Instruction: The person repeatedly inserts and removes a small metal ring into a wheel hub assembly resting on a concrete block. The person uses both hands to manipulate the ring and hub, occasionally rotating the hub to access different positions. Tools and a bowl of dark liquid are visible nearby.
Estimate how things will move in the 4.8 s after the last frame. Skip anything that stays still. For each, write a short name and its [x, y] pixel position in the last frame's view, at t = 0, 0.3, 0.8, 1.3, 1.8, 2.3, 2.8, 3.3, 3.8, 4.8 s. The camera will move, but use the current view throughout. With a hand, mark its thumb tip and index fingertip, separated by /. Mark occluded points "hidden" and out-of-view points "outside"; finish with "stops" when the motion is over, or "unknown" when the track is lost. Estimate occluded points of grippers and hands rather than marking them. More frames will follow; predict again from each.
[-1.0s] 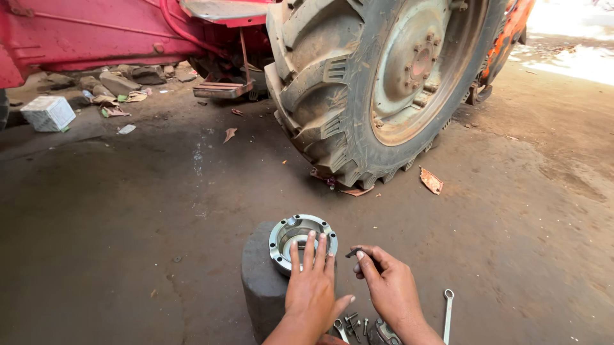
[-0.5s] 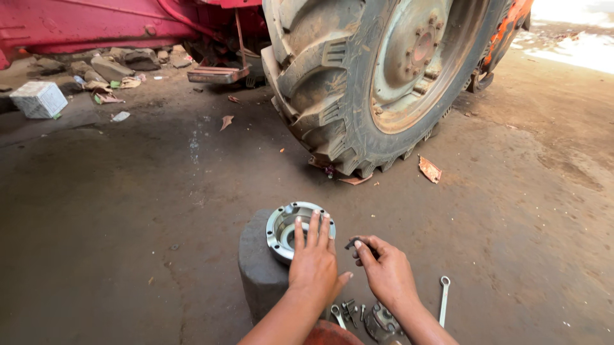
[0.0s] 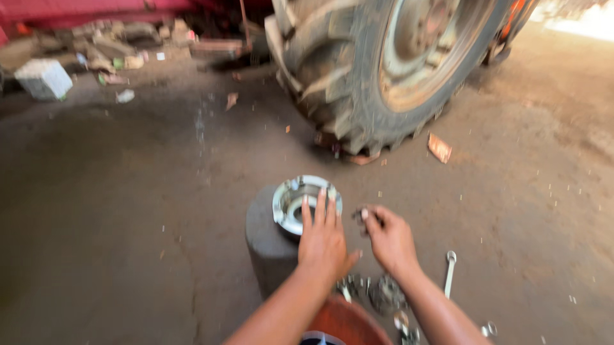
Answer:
small dark abrasive piece: [359, 216] [356, 211] [357, 200] [360, 205] [353, 217] [351, 219] [358, 213] [361, 208] [355, 212] [354, 223]
left hand: [358, 256]/[335, 208] [362, 245]/[344, 203] [367, 237]/[348, 200] [364, 254]/[341, 209] [353, 250]/[338, 215] [360, 256]/[340, 209] [362, 254]/[338, 204] [364, 248]/[339, 198] [337, 235]/[336, 213] [319, 267]/[322, 231]
right hand: [364, 214]/[361, 211] [365, 206]/[358, 207] [362, 198]/[357, 203] [368, 204]/[362, 207] [359, 214]/[354, 213] [362, 215]/[356, 216] [365, 212]/[360, 213] [368, 206]/[362, 207] [365, 212]/[358, 214] [363, 222]/[356, 225]

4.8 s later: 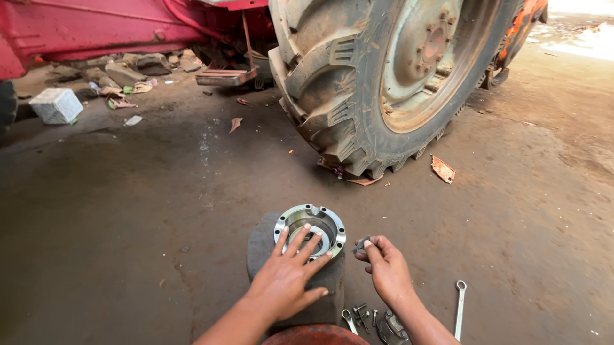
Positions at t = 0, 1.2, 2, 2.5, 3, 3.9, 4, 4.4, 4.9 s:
small dark abrasive piece: [361, 246] [344, 248] [341, 247] hidden hidden hidden hidden hidden [355, 234]
left hand: [326, 293]/[329, 255] [333, 279]/[327, 250] [327, 269]/[329, 253] [327, 272]/[326, 255] [326, 272]/[326, 256] [325, 273]/[325, 256] [326, 271]/[325, 255] [325, 271]/[323, 256] [326, 276]/[325, 260]
right hand: [370, 245]/[363, 249] [343, 268]/[347, 246] [345, 263]/[345, 248] [344, 274]/[340, 242] [348, 284]/[339, 248] [346, 284]/[335, 248] [346, 285]/[335, 249] [343, 281]/[336, 250] [353, 240]/[356, 235]

